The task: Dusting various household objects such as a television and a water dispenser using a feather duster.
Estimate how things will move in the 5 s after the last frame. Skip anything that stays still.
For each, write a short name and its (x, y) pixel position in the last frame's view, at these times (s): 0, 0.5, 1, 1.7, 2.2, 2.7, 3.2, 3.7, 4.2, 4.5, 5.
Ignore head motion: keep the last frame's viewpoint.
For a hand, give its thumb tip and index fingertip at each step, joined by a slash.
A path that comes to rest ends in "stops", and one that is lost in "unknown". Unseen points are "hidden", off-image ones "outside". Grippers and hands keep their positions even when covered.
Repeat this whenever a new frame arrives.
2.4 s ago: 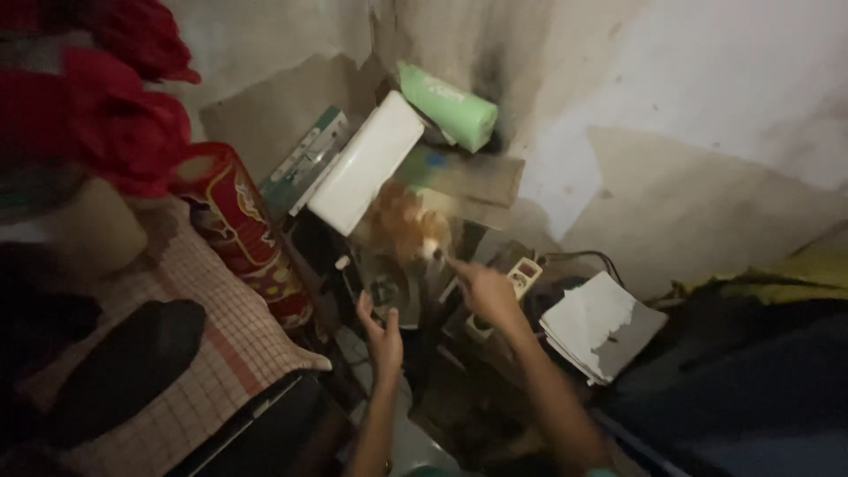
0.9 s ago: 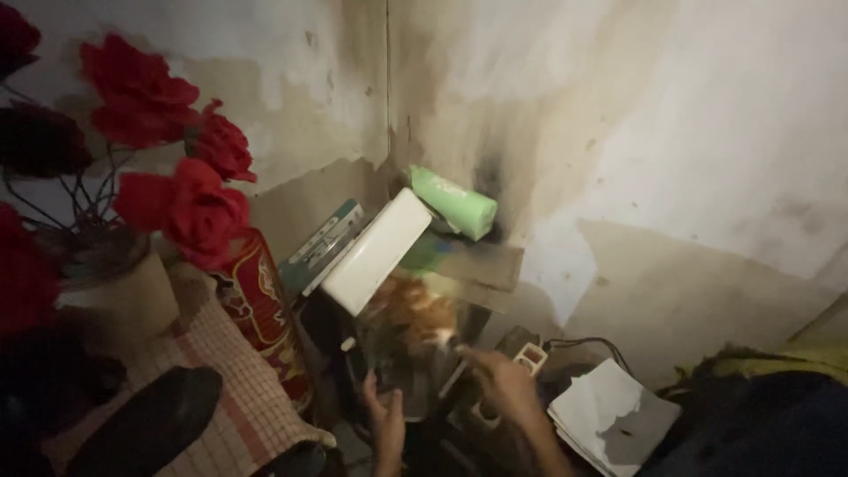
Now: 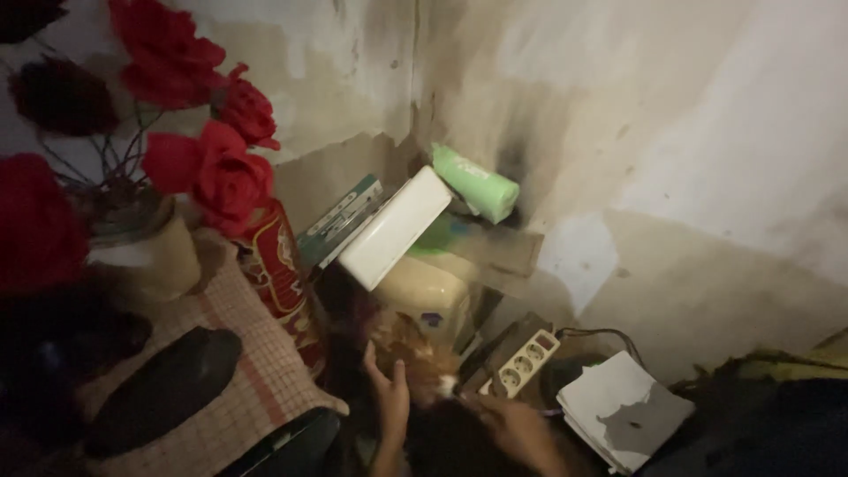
brown feather duster: (413, 360) (392, 289) (381, 275) (411, 268) (484, 214) (500, 207) (527, 174) (535, 180) (499, 178) (460, 210) (441, 218)
light green plastic-wrapped roll: (476, 184) (476, 184) (476, 184) (476, 184) (476, 184) (476, 184) (476, 184) (459, 179) (450, 184) (433, 222) (417, 249)
left hand: (399, 357)/(370, 340) (398, 358)/(368, 340) (392, 357)/(363, 340) (408, 328)/(378, 311) (422, 281)/(395, 261) (471, 249)/(447, 228) (492, 181)/(496, 182) (487, 168)/(491, 171) (429, 236)/(426, 243) (395, 268)/(403, 269) (372, 287)/(385, 295)
right hand: (478, 414)/(470, 395) (448, 367)/(441, 345) (455, 343)/(448, 319) (478, 340)/(474, 322) (526, 291)/(519, 265) (552, 290)/(543, 259) (549, 272)/(555, 249) (558, 280)/(564, 260) (545, 280)/(547, 262) (507, 287)/(507, 280) (487, 297)/(483, 277)

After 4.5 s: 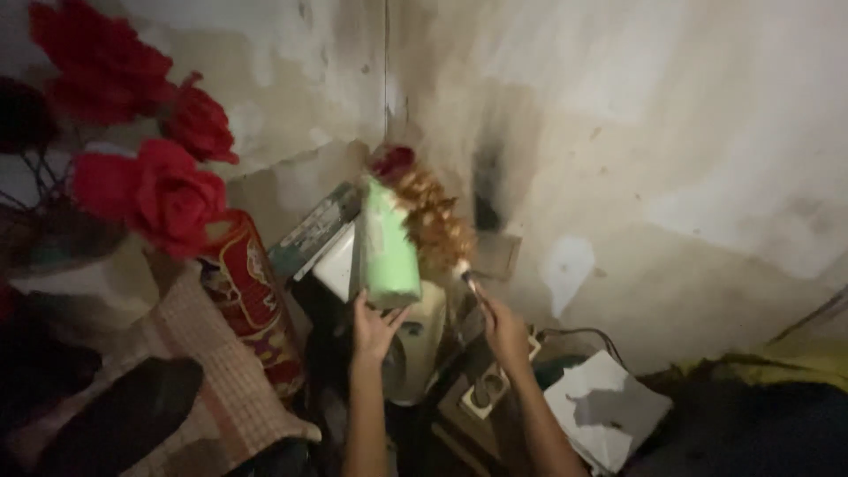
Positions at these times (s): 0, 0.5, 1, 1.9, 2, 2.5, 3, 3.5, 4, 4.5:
brown feather duster: (433, 225) (409, 236) (422, 234) (432, 252) (414, 261) (391, 278) (406, 273) (438, 252) stops
light green plastic-wrapped roll: (390, 248) (376, 276) (377, 284) (382, 291) (380, 295) (390, 283) (383, 301) (396, 296) (395, 297) (390, 316)
left hand: (362, 290)/(374, 289) (337, 312)/(354, 318) (385, 305)/(332, 291) (398, 317)/(334, 288) (403, 319)/(346, 278) (391, 323)/(355, 285) (403, 324)/(355, 282) (391, 340)/(374, 288) (404, 332)/(349, 294) (360, 351)/(349, 337)
right hand: (485, 310)/(485, 301) (462, 324)/(457, 301) (488, 325)/(478, 302) (494, 338)/(487, 313) (488, 343)/(482, 318) (485, 352)/(478, 324) (493, 350)/(482, 320) (512, 342)/(495, 315) (500, 332)/(495, 309) (493, 334)/(490, 312)

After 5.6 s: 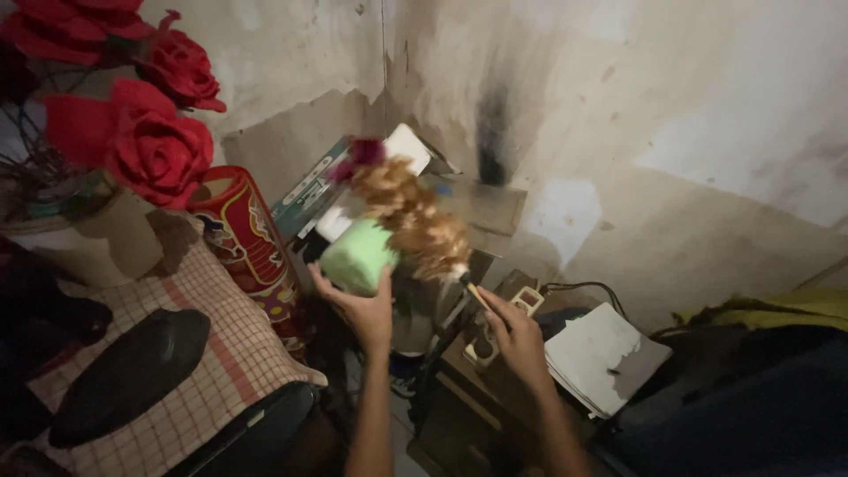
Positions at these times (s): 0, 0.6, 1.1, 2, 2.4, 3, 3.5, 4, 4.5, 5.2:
brown feather duster: (417, 223) (407, 226) (429, 228) (463, 200) (441, 216) (512, 221) (454, 157) (437, 149) (466, 161) (451, 135)
light green plastic-wrapped roll: (362, 254) (372, 246) (380, 239) (360, 246) (377, 238) (374, 238) (379, 245) (377, 246) (377, 248) (383, 254)
left hand: (388, 267)/(308, 266) (421, 261)/(399, 236) (409, 257)/(334, 237) (386, 258)/(313, 255) (407, 255)/(338, 237) (404, 257)/(335, 237) (406, 264)/(340, 244) (404, 267)/(337, 246) (407, 268)/(337, 244) (412, 271)/(343, 250)
right hand: (488, 312)/(483, 288) (501, 318)/(486, 285) (482, 309)/(474, 289) (500, 281)/(505, 284) (494, 295)/(481, 266) (542, 304)/(540, 279) (507, 202)/(501, 190) (494, 160)/(489, 154) (504, 169)/(510, 166) (504, 154)/(505, 155)

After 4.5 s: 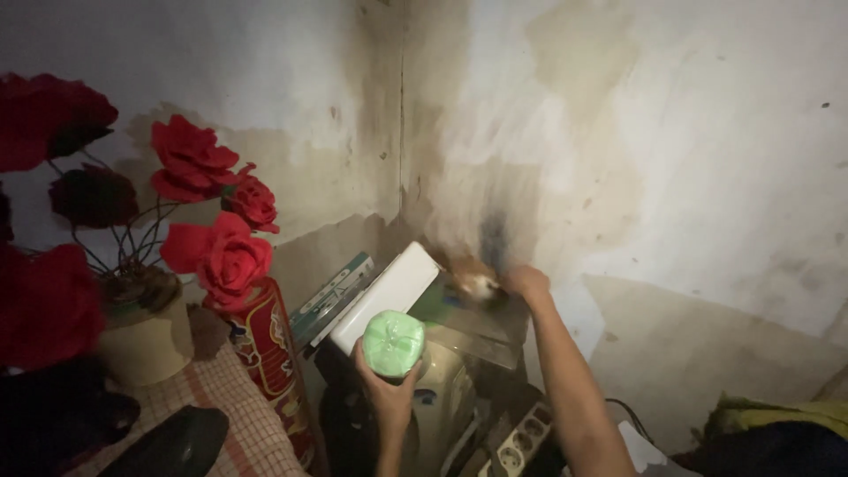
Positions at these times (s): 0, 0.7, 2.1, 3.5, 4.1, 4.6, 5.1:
brown feather duster: (468, 273) (455, 251) (423, 238) (488, 290) (520, 321) (463, 318) (451, 300)
light green plastic-wrapped roll: (394, 343) (398, 349) (402, 350) (401, 352) (400, 356) (390, 375) (392, 378)
left hand: (420, 364)/(358, 339) (424, 367)/(363, 344) (428, 370)/(366, 346) (426, 371)/(367, 349) (425, 375)/(364, 354) (419, 390)/(351, 384) (417, 395)/(351, 387)
right hand: (501, 280)/(506, 278) (501, 267)/(502, 268) (473, 257)/(466, 246) (540, 312)/(529, 304) (563, 422)/(561, 383) (520, 387)/(510, 363) (484, 359)/(485, 354)

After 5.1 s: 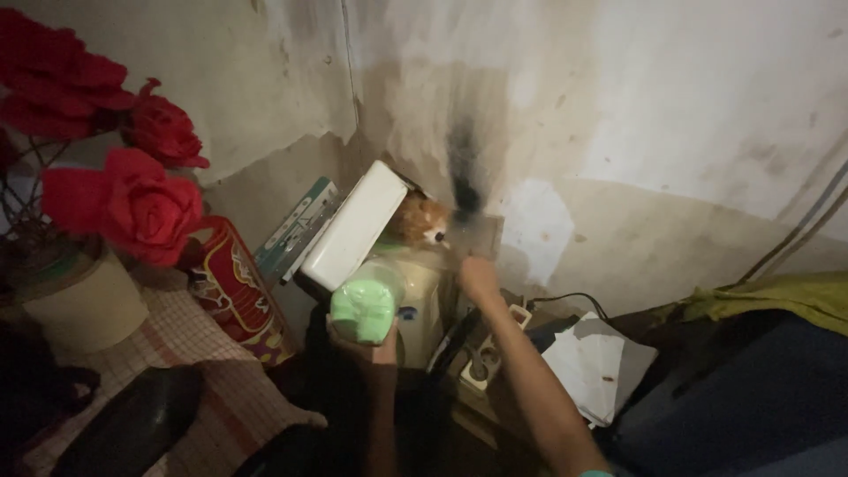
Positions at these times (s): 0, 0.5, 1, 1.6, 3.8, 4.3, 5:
brown feather duster: (424, 221) (484, 246) (438, 274) (417, 317) (474, 263) (352, 202) (320, 210)
light green plastic-wrapped roll: (366, 306) (357, 308) (361, 295) (343, 275) (435, 195) stops
left hand: (393, 319)/(325, 319) (387, 318)/(320, 319) (382, 316)/(313, 313) (376, 310)/(280, 318) (404, 229)/(372, 205) (366, 304)/(327, 291) (367, 307)/(329, 295)
right hand: (460, 276)/(461, 271) (531, 338)/(524, 313) (511, 364)/(499, 334) (498, 403)/(472, 360) (547, 348)/(545, 331) (392, 221)/(390, 219) (342, 211)/(351, 205)

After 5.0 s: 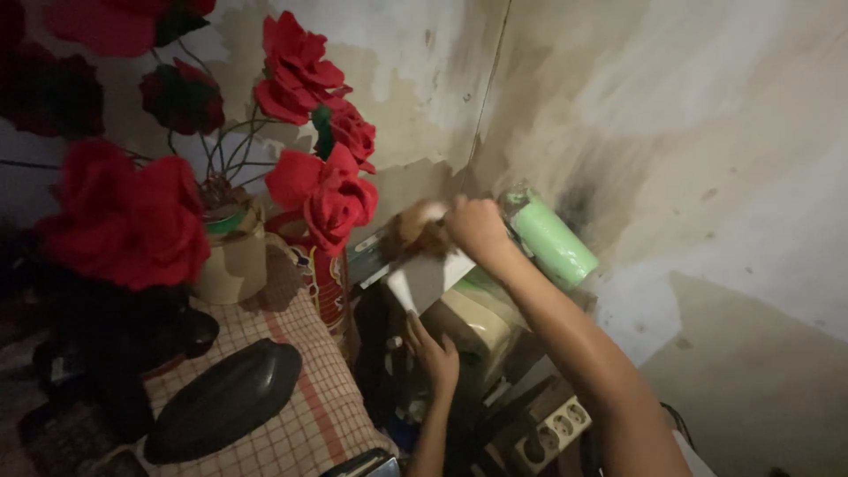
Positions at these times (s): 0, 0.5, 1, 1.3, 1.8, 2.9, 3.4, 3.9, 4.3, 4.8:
brown feather duster: (421, 228) (450, 211) (426, 238) (394, 287) (413, 321) (448, 337) (486, 340) (448, 386) (451, 388) (472, 420)
left hand: (443, 330)/(410, 311) (444, 335)/(410, 315) (448, 347)/(417, 324) (447, 378)/(418, 354) (448, 390)/(411, 362) (438, 407)/(403, 382) (443, 409)/(412, 383) (444, 429)/(414, 401) (448, 437)/(417, 406) (448, 440)/(418, 410)
right hand: (443, 232)/(452, 228) (455, 229)/(472, 228) (455, 259)/(450, 240) (448, 318)/(433, 301) (473, 360)/(472, 357) (537, 442)/(528, 416) (529, 463)/(520, 427) outside/(499, 473) outside/(492, 464) outside

